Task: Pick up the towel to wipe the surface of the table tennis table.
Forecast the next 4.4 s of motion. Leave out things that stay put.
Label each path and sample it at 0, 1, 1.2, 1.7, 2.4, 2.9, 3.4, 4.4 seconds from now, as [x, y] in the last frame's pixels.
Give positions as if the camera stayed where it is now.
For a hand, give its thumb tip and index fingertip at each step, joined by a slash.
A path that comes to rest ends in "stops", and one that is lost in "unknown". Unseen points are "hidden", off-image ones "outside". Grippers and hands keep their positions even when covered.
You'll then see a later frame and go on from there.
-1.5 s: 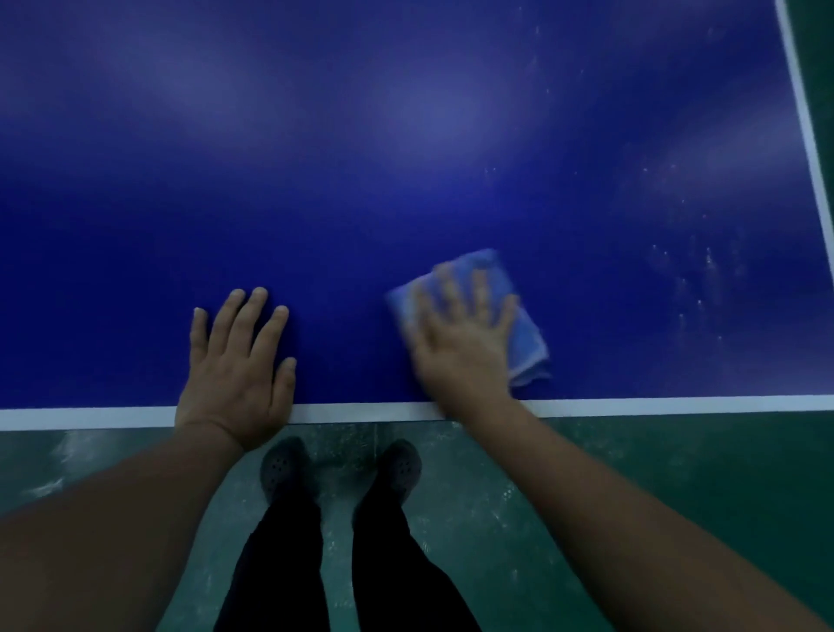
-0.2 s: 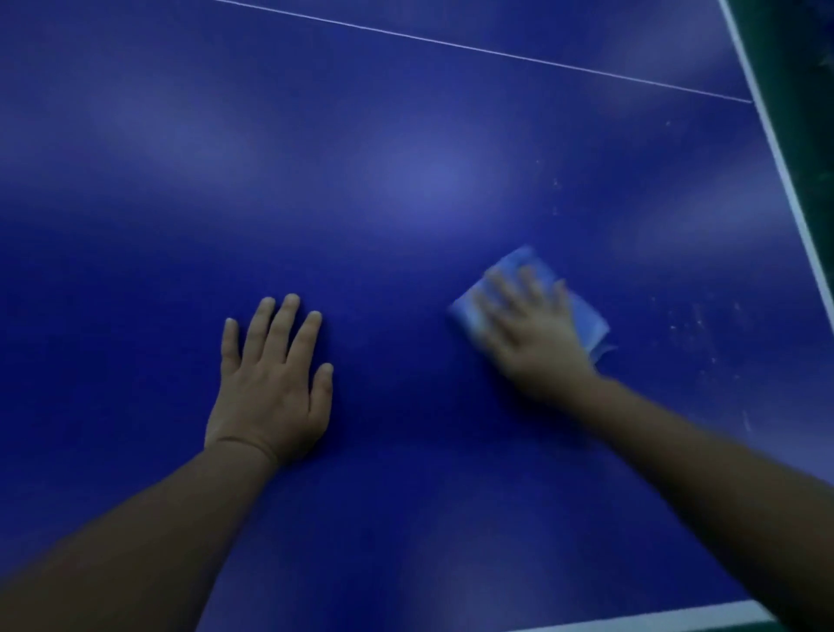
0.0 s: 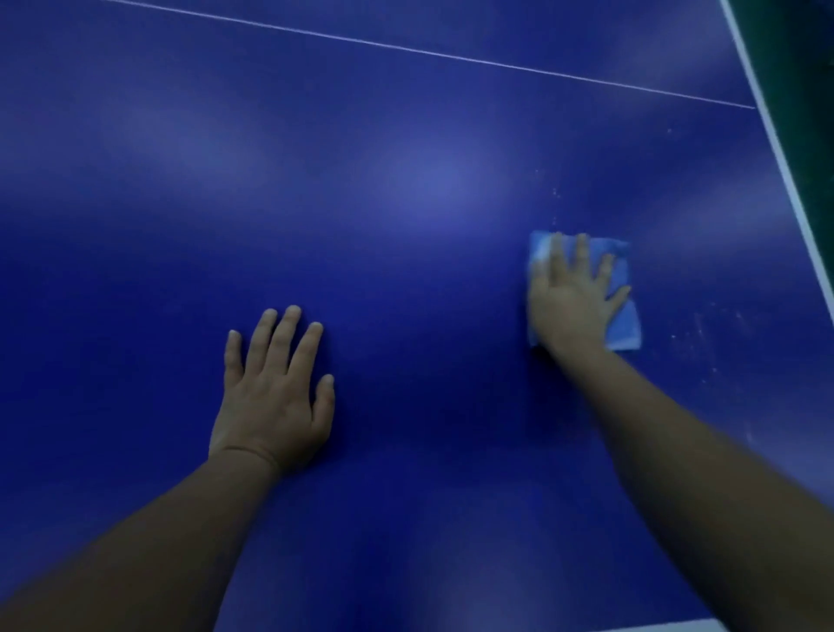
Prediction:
folded light blue towel: [584, 292] [531, 206] [509, 202] [406, 172] [566, 135] [602, 105] [605, 100] [657, 265]
left hand: [328, 375]/[310, 324] [327, 350]/[306, 314] [348, 270]/[313, 230] [353, 238]/[324, 207] [349, 241]/[324, 215] [351, 241]/[324, 216] [352, 237]/[325, 210] [377, 241]/[353, 212]
right hand: [544, 266]/[558, 237] [489, 193]/[489, 167] [468, 213]/[458, 181] [360, 177]/[349, 149] [536, 107]/[549, 94] [578, 70]/[590, 63] [570, 83]/[574, 64] [615, 275]/[598, 243]

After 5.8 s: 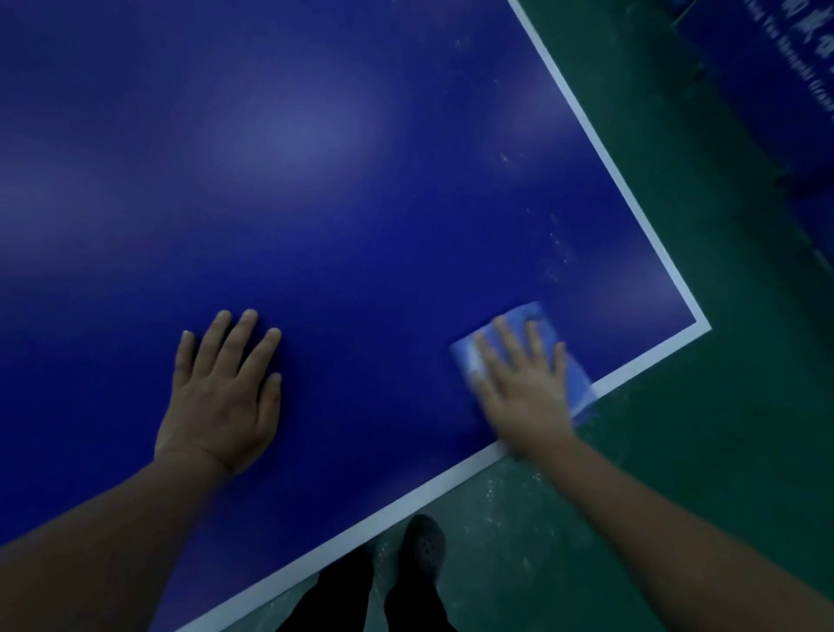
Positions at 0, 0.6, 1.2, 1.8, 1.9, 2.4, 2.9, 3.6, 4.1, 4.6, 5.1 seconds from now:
folded light blue towel: [524, 374] [519, 362] [649, 323] [618, 341] [632, 311] [680, 316] [583, 208] [613, 204] [621, 257] [664, 292] [609, 247]
left hand: [274, 375]/[268, 332] [277, 375]/[264, 332] [365, 391]/[329, 356] [484, 394]/[437, 363] [483, 392]/[437, 363] [473, 394]/[434, 365] [466, 394]/[425, 368] [467, 396]/[427, 371] [469, 395]/[428, 370] [468, 394]/[428, 370] [422, 354]/[386, 339]
right hand: [477, 370]/[479, 330] [476, 369]/[466, 328] [617, 299]/[624, 268] [580, 353]/[563, 318] [597, 320]/[582, 286] [642, 305]/[638, 274] [552, 212]/[543, 180] [580, 205]/[570, 178] [588, 238]/[590, 210] [633, 271]/[634, 243] [570, 232]/[569, 205]

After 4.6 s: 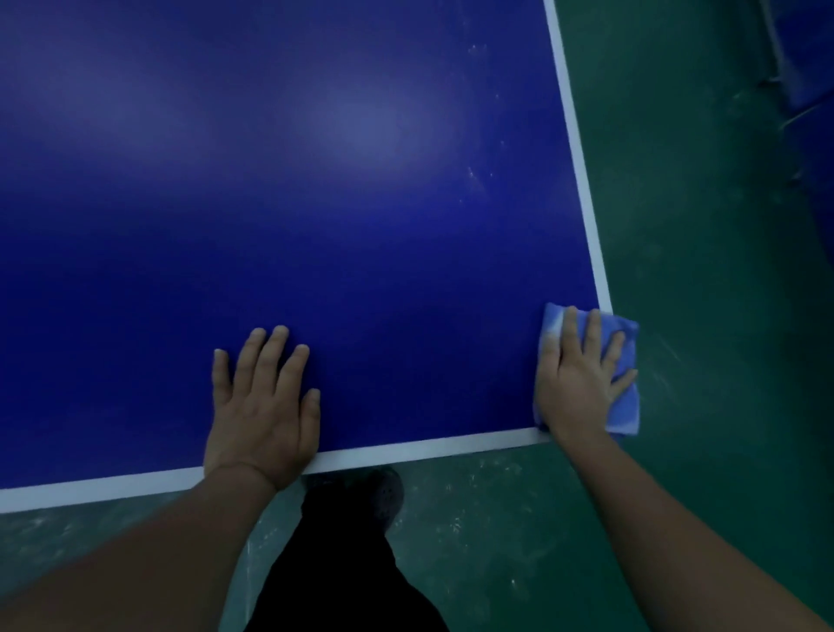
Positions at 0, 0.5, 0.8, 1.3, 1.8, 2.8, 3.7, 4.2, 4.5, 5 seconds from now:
folded light blue towel: [588, 370] [542, 300] [325, 230] [489, 203] [559, 168] [575, 292] [576, 236] [545, 81] [525, 133] [555, 198]
left hand: [311, 391]/[295, 354] [277, 331]/[261, 307] [274, 322]/[250, 291] [279, 331]/[260, 306] [320, 325]/[278, 301] [437, 371]/[402, 340] [471, 362]/[434, 342] [489, 242]/[437, 243] [484, 245]/[436, 248] [479, 249]/[434, 250]
right hand: [559, 334]/[578, 308] [504, 269]/[521, 243] [271, 235]/[269, 198] [457, 181]/[474, 154] [517, 155]/[518, 127] [544, 317]/[513, 290] [542, 246]/[518, 217] [516, 80]/[493, 57] [513, 162]/[479, 153] [563, 238]/[529, 238]

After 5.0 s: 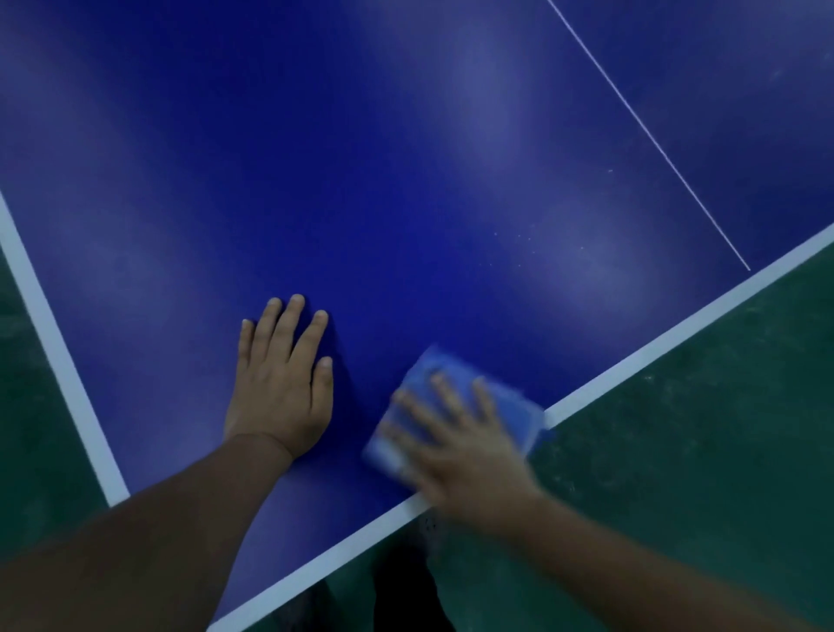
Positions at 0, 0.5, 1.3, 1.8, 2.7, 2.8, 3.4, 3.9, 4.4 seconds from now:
folded light blue towel: [455, 425] [458, 441] [496, 344] [630, 257] [686, 281] [633, 282] [520, 155] [582, 214] [633, 278]
left hand: [320, 354]/[312, 313] [320, 355]/[313, 311] [319, 353]/[313, 311] [320, 355]/[312, 312] [444, 285]/[419, 254] [480, 265]/[452, 232] [480, 248]/[449, 217] [483, 249]/[454, 227] [485, 250]/[454, 227]
right hand: [407, 458]/[388, 415] [414, 484]/[387, 446] [442, 340]/[445, 302] [598, 219]/[621, 196] [656, 245]/[672, 217] [588, 256]/[592, 224] [481, 149]/[473, 120] [542, 227]/[529, 195] [591, 296]/[575, 258]

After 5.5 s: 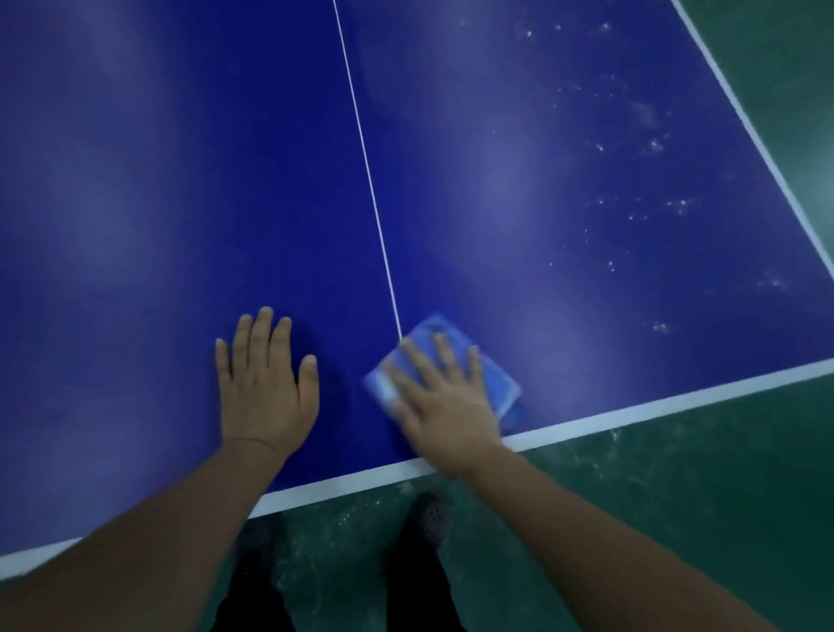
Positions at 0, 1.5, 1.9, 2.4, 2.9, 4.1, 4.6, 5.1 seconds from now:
folded light blue towel: [442, 384] [415, 292] [536, 277] [561, 284] [543, 344] [409, 219] [376, 121] [404, 75]
left hand: [306, 357]/[279, 320] [324, 355]/[305, 328] [328, 352]/[302, 326] [326, 353]/[302, 322] [325, 352]/[303, 319] [331, 231]/[309, 217] [341, 186]/[323, 177] [343, 192]/[323, 181]
right hand: [398, 395]/[390, 359] [385, 317]/[366, 291] [500, 262]/[504, 235] [523, 261]/[533, 236] [505, 320]/[515, 291] [382, 245]/[357, 229] [352, 142]/[330, 128] [370, 80]/[358, 65]

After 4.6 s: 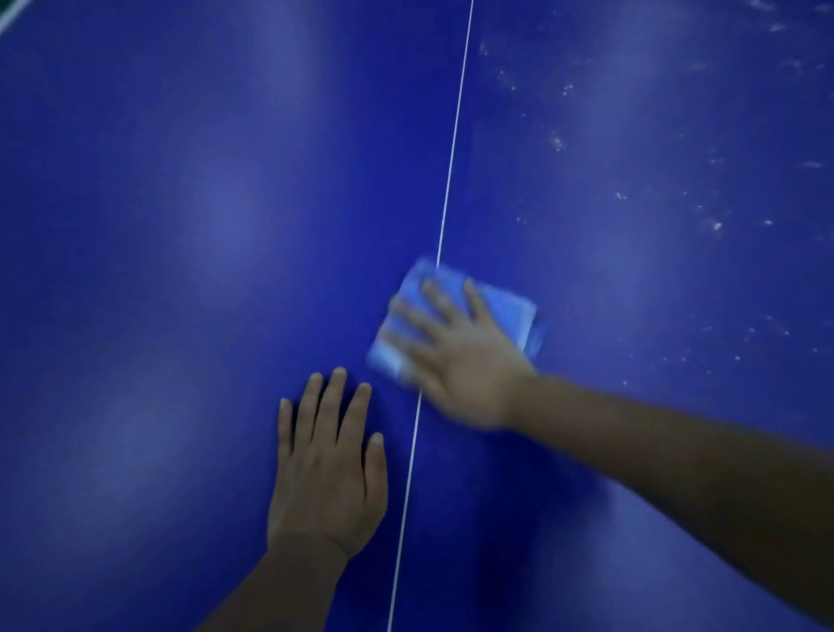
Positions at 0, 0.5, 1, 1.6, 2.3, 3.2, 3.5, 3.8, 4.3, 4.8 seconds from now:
folded light blue towel: [453, 332] [514, 266] [593, 250] [673, 223] [543, 271] [590, 434] [748, 360] [663, 467] [698, 531] [704, 627]
left hand: [370, 434]/[360, 392] [372, 437]/[360, 393] [373, 434]/[359, 393] [378, 425]/[359, 393] [378, 431]/[356, 392] [378, 431]/[356, 387] [376, 429]/[356, 385] [380, 429]/[353, 383] outside/[340, 557] outside/[339, 617]
right hand: [410, 361]/[390, 323] [463, 268]/[457, 236] [546, 226]/[558, 199] [641, 191]/[660, 176] [501, 278]/[488, 247] [550, 471]/[519, 427] [698, 334]/[698, 296] [603, 474]/[583, 420] [636, 531]/[616, 465] outside/[610, 557]

